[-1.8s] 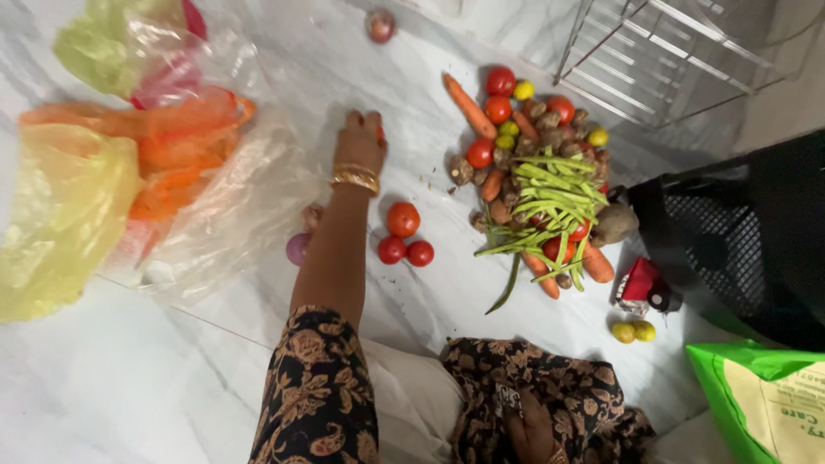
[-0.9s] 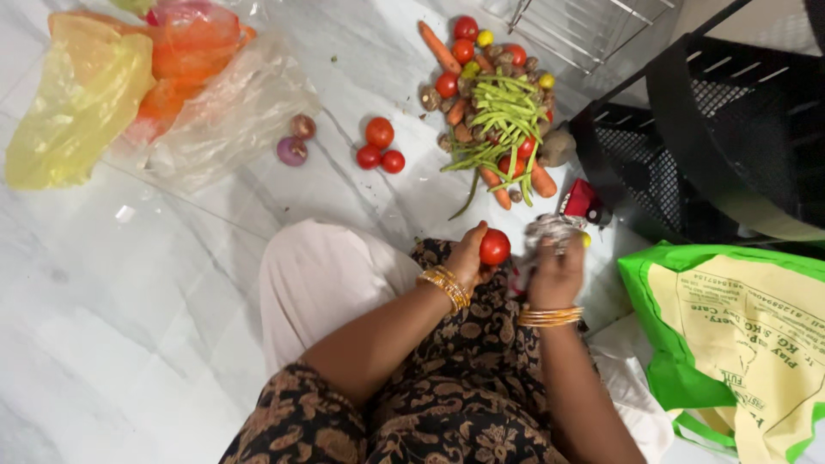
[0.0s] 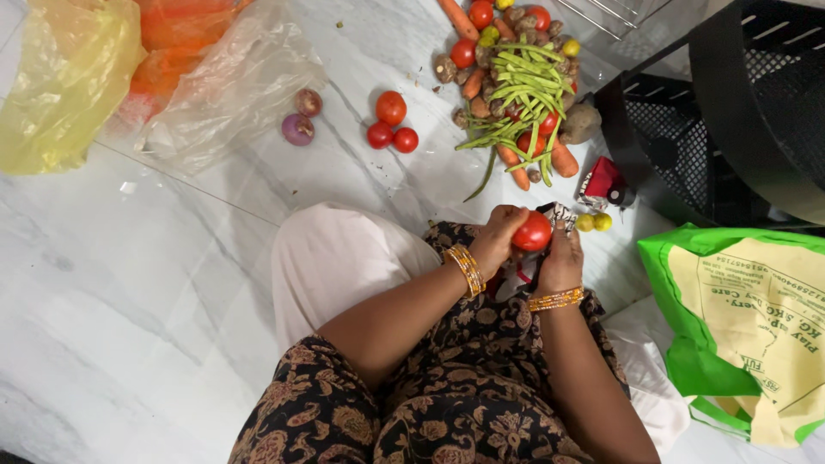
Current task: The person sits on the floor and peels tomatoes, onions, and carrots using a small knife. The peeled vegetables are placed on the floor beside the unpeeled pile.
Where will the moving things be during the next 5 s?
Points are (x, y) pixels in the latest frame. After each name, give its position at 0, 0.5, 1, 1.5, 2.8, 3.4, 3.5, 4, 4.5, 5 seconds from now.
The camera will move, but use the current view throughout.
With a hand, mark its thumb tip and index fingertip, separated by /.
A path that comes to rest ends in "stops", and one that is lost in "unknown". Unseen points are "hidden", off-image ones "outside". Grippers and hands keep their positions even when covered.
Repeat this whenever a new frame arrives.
red tomato: (531, 232) (516, 242) (502, 231) (511, 246) (498, 248) (491, 259) (495, 257) (487, 249) (490, 258) (489, 243)
black, white and red patterned cloth: (552, 224) (536, 229) (558, 235) (533, 229) (517, 259) (518, 243) (512, 253) (519, 257) (494, 270) (494, 258)
left hand: (522, 210)/(523, 215) (518, 223)/(521, 221) (493, 200)/(508, 213) (510, 218)/(514, 227) (486, 217)/(500, 228) (487, 226)/(497, 232) (489, 225)/(498, 237) (488, 223)/(495, 240) (492, 231)/(497, 241) (489, 222)/(497, 241)
right hand: (562, 226)/(552, 224) (535, 234)/(534, 225) (563, 232)/(559, 230) (539, 234)/(537, 237) (526, 256)/(524, 252) (518, 244)/(520, 245) (516, 249)/(510, 250) (524, 258)/(533, 251) (505, 267)/(502, 256) (495, 268)/(506, 252)

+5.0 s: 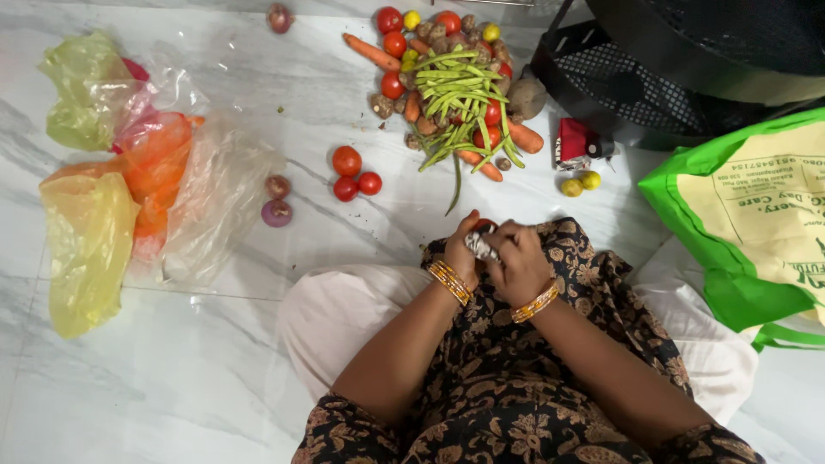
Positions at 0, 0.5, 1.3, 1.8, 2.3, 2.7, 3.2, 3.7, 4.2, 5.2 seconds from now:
red tomato: (482, 229) (479, 234) (476, 220) (424, 188) (397, 149) (386, 149) stops
small red onion: (280, 18) (280, 18) (280, 18) (280, 18) (280, 18) (280, 18) (280, 18) hidden hidden (493, 249)
black, white and red patterned cloth: (481, 245) (503, 254) (514, 231) (446, 192) (444, 195) (441, 203) (459, 226) (476, 248) (492, 269) (526, 226)
left hand: (474, 211)/(492, 225) (462, 211)/(479, 218) (467, 194)/(468, 197) (428, 162)/(423, 165) (343, 129)/(343, 130) (330, 127)/(333, 127) (323, 36)/(307, 30) (347, 20)/(345, 9) (426, 101)/(420, 89) (491, 221)/(502, 222)
right hand: (487, 253)/(488, 236) (512, 246)/(505, 238) (513, 221)/(508, 199) (427, 210)/(428, 162) (403, 163)/(412, 133) (402, 162)/(403, 136) (467, 274)/(467, 249) (488, 300)/(486, 277) (500, 278)/(493, 252) (527, 234)/(531, 229)

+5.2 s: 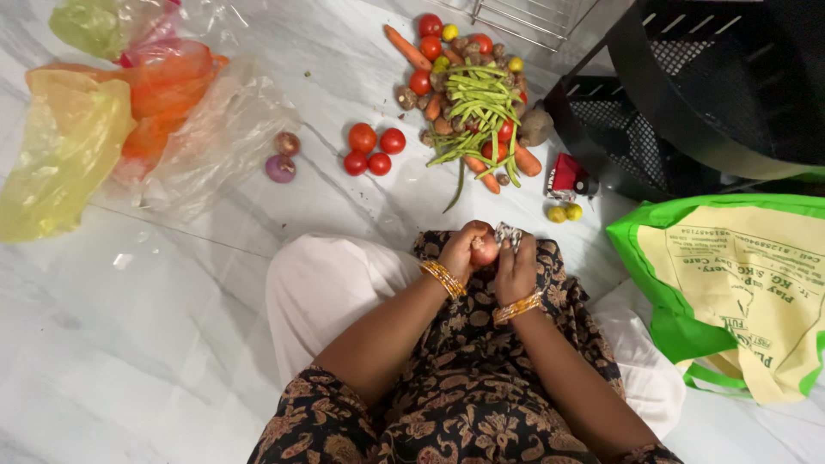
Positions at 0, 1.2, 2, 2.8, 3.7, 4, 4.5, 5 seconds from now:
small red onion: (483, 250) (494, 245) (487, 232) (476, 222) (412, 179) (354, 171) (315, 146) (294, 159)
black, white and red patterned cloth: (508, 237) (521, 233) (510, 234) (489, 250) (417, 210) (396, 199) (345, 206) (363, 198)
left hand: (479, 227)/(488, 229) (491, 211)/(497, 230) (480, 205)/(486, 214) (460, 197)/(478, 209) (445, 175)/(425, 163) (438, 177)/(410, 150) (417, 181)/(403, 155) (425, 177)/(417, 160)
right hand: (507, 244)/(511, 241) (519, 236)/(516, 229) (513, 242)/(515, 245) (491, 256)/(491, 242) (438, 197)/(437, 160) (375, 192)/(383, 158) (331, 172)/(342, 143) (348, 202)/(353, 184)

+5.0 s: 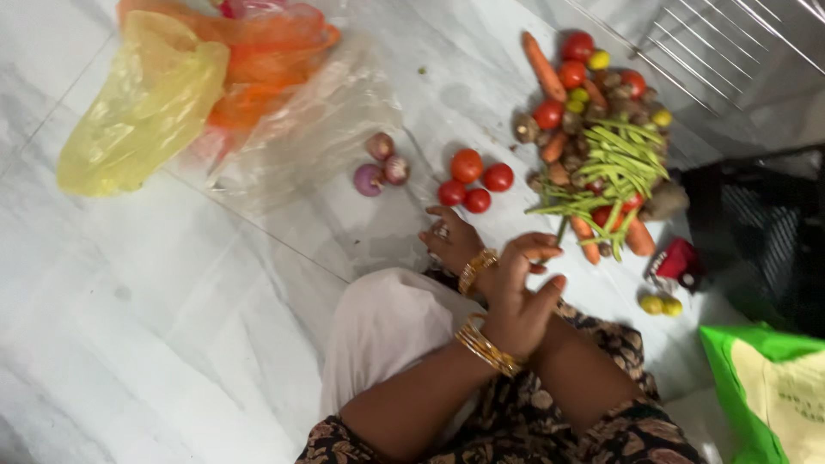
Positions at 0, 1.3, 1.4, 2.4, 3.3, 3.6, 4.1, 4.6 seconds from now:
orange carrot: (585, 240) (585, 240) (585, 240) (609, 245) (541, 378) (547, 318) (561, 369) (550, 301)
black, white and red patterned cloth: (440, 235) (562, 368) (561, 367) (554, 368) (577, 340) (544, 400) (612, 329) (564, 382)
left hand: (564, 277)/(558, 253) (490, 238)/(484, 236) (498, 258)/(486, 248) (600, 263)/(607, 259) (564, 325)/(572, 321) (541, 285)/(555, 276) (575, 313)/(591, 314) (545, 269)/(555, 274)
right hand: (423, 237)/(430, 214) (560, 385)/(564, 357) (560, 385)/(562, 356) (553, 386)/(558, 357) (583, 352)/(581, 320) (557, 400)/(547, 377) (604, 331)/(605, 307) (556, 389)/(559, 359)

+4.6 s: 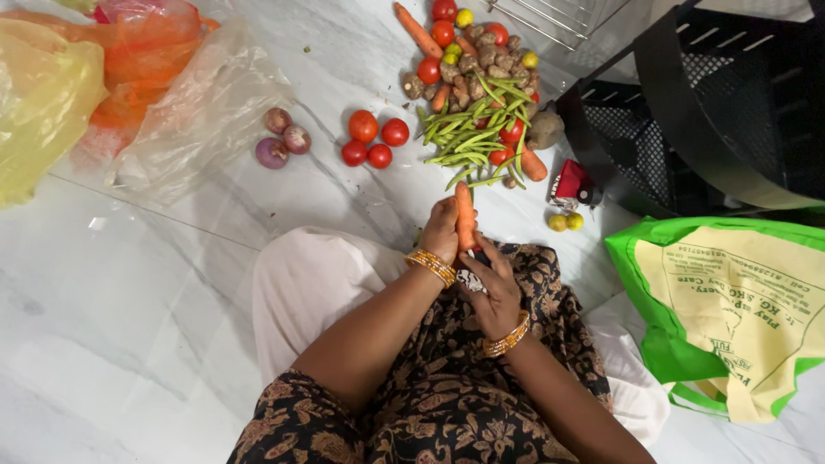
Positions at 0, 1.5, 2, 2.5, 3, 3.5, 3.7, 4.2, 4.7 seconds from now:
orange carrot: (465, 224) (497, 268) (460, 213) (475, 280) (453, 218) (519, 291) (497, 257) (458, 220) (498, 280)
black, white and red patterned cloth: (472, 276) (533, 205) (464, 280) (487, 226) (489, 254) (474, 334) (477, 336) (482, 255) (527, 224)
left hand: (455, 196)/(467, 201) (503, 228)/(522, 234) (441, 188)/(456, 186) (477, 229)/(489, 226) (479, 209)/(468, 206) (531, 302)/(529, 281) (526, 271)/(513, 259) (455, 209)/(460, 213) (511, 242)/(522, 245)
right hand: (467, 285)/(463, 256) (522, 209)/(526, 181) (466, 278)/(452, 251) (485, 233)/(486, 204) (477, 247)/(466, 240) (498, 261)/(479, 259) (516, 258)/(491, 254) (476, 257)/(482, 244) (523, 214)/(528, 203)

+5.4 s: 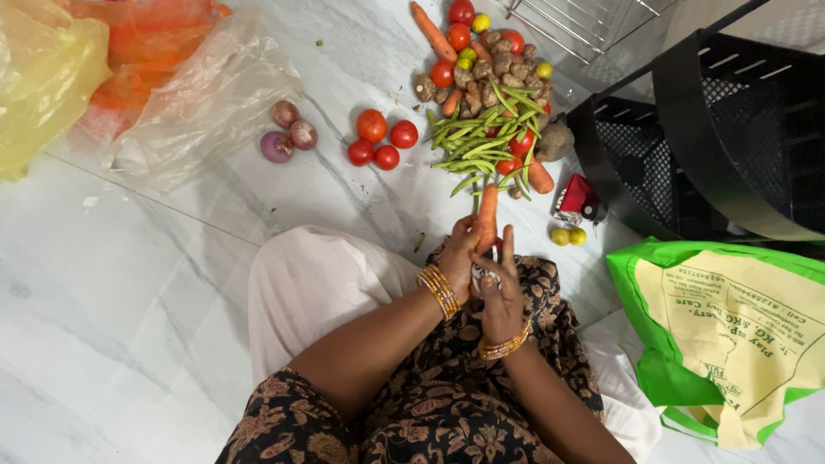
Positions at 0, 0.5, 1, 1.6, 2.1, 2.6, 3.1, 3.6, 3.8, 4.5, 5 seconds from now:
orange carrot: (486, 226) (500, 273) (486, 206) (512, 265) (488, 211) (506, 265) (468, 210) (482, 233) (486, 234) (515, 271) (491, 229)
black, white and red patterned cloth: (483, 277) (530, 227) (486, 263) (549, 211) (484, 260) (537, 209) (484, 250) (474, 319) (482, 323) (562, 215) (497, 252)
left hand: (485, 212)/(496, 209) (515, 243)/(519, 235) (476, 201)/(480, 188) (524, 249)/(531, 227) (478, 210)/(485, 198) (518, 245)/(527, 229) (462, 209)/(465, 195) (497, 231)/(497, 233) (490, 223)/(499, 219) (521, 249)/(529, 253) (485, 221)/(496, 221)
right hand: (489, 276)/(475, 258) (537, 221)/(528, 200) (489, 261)/(483, 236) (556, 207)/(552, 184) (486, 253)/(478, 235) (544, 207)/(540, 187) (482, 259)/(486, 232) (501, 252)/(489, 251) (511, 243)/(490, 251) (554, 210)/(564, 207) (491, 256)/(489, 231)

